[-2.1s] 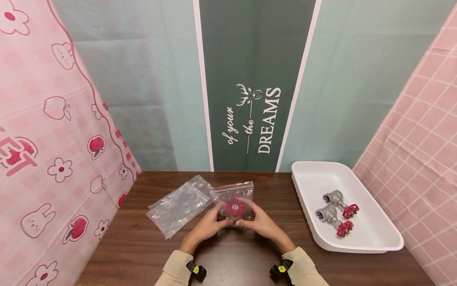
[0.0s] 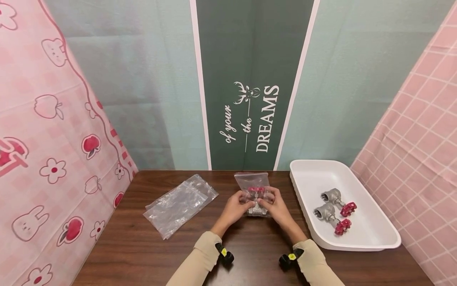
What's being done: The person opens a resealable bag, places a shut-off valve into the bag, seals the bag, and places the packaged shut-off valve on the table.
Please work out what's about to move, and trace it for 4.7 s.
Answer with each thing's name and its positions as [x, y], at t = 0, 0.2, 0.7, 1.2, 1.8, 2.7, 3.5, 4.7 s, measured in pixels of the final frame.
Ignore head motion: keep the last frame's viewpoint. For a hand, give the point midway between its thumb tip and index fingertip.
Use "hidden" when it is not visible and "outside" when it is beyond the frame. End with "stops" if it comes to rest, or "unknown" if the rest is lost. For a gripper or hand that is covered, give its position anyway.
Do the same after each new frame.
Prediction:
red-handled valve sealed in clear bag: [256, 197] [258, 196] [263, 195] [264, 194] stops
left hand: [257, 202] [260, 201] [264, 197] [267, 196] [265, 193] [260, 197] [243, 200] [193, 197]
right hand: [268, 195] [270, 194] [274, 191] [277, 191] [277, 191] [279, 191] [282, 192] [240, 203]

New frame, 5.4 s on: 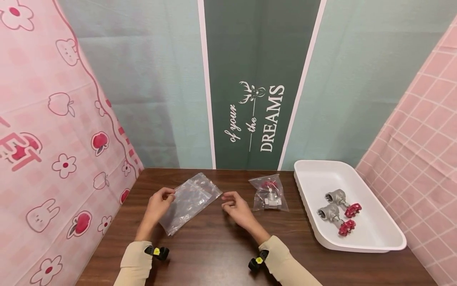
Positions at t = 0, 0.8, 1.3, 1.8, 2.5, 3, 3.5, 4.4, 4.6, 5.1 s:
clear resealable plastic bag: [189, 205] [188, 205] [188, 205] [190, 210] [190, 213] [195, 214] [204, 213] [225, 214] [231, 214] [241, 213]
left hand: [175, 195] [171, 197] [172, 200] [176, 205] [180, 204] [187, 204] [195, 203] [214, 209] [220, 210] [229, 212]
right hand: [227, 203] [216, 203] [216, 202] [216, 202] [217, 201] [221, 202] [229, 200] [250, 198] [255, 197] [264, 193]

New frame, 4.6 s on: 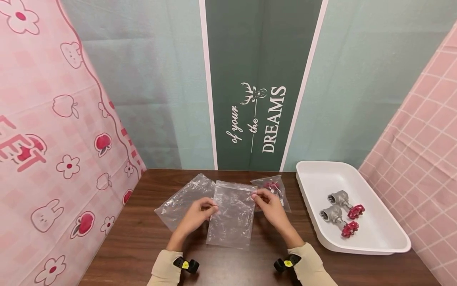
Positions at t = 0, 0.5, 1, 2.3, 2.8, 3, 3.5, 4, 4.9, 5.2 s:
clear resealable plastic bag: [233, 214] [243, 214] [248, 212] [241, 209] [241, 210] [240, 211] [238, 212] stops
left hand: [221, 211] [231, 213] [235, 211] [242, 186] [248, 189] [249, 191] [251, 197] [254, 201] [251, 202] [242, 202]
right hand: [257, 198] [266, 194] [270, 191] [262, 201] [259, 204] [260, 200] [258, 196] [260, 200] [259, 204] [260, 205]

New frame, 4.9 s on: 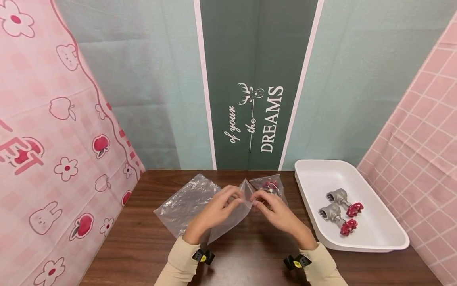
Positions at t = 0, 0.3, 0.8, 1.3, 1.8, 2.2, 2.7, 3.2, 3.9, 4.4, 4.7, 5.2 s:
left hand: [248, 203] [239, 202] [236, 204] [240, 203] [239, 209] stops
right hand: [257, 204] [257, 205] [259, 204] [258, 204] [258, 204] [260, 205] [268, 199] [280, 191] [300, 185] [316, 192] [324, 198] [334, 207]

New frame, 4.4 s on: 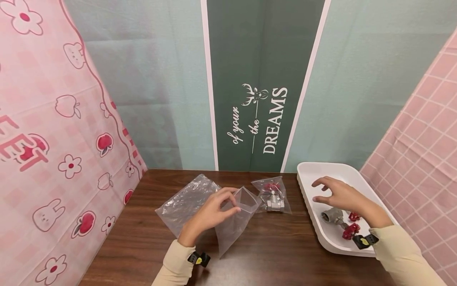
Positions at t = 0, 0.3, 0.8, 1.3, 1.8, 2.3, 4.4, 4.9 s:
right hand: [319, 195] [327, 202] [337, 210] [339, 214] [337, 217] stops

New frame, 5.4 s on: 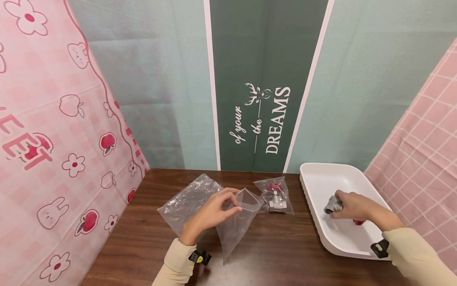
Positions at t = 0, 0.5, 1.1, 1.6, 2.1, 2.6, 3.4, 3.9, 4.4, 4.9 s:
metal shut-off valve with red handwheel: [342, 211] [340, 205] [335, 204] [326, 201] [316, 196] [306, 192] [287, 190] [274, 194] [267, 198] [263, 204]
right hand: [341, 211] [335, 208] [329, 207] [320, 205] [311, 201] [300, 196] [281, 193] [270, 198] [265, 202] [261, 211]

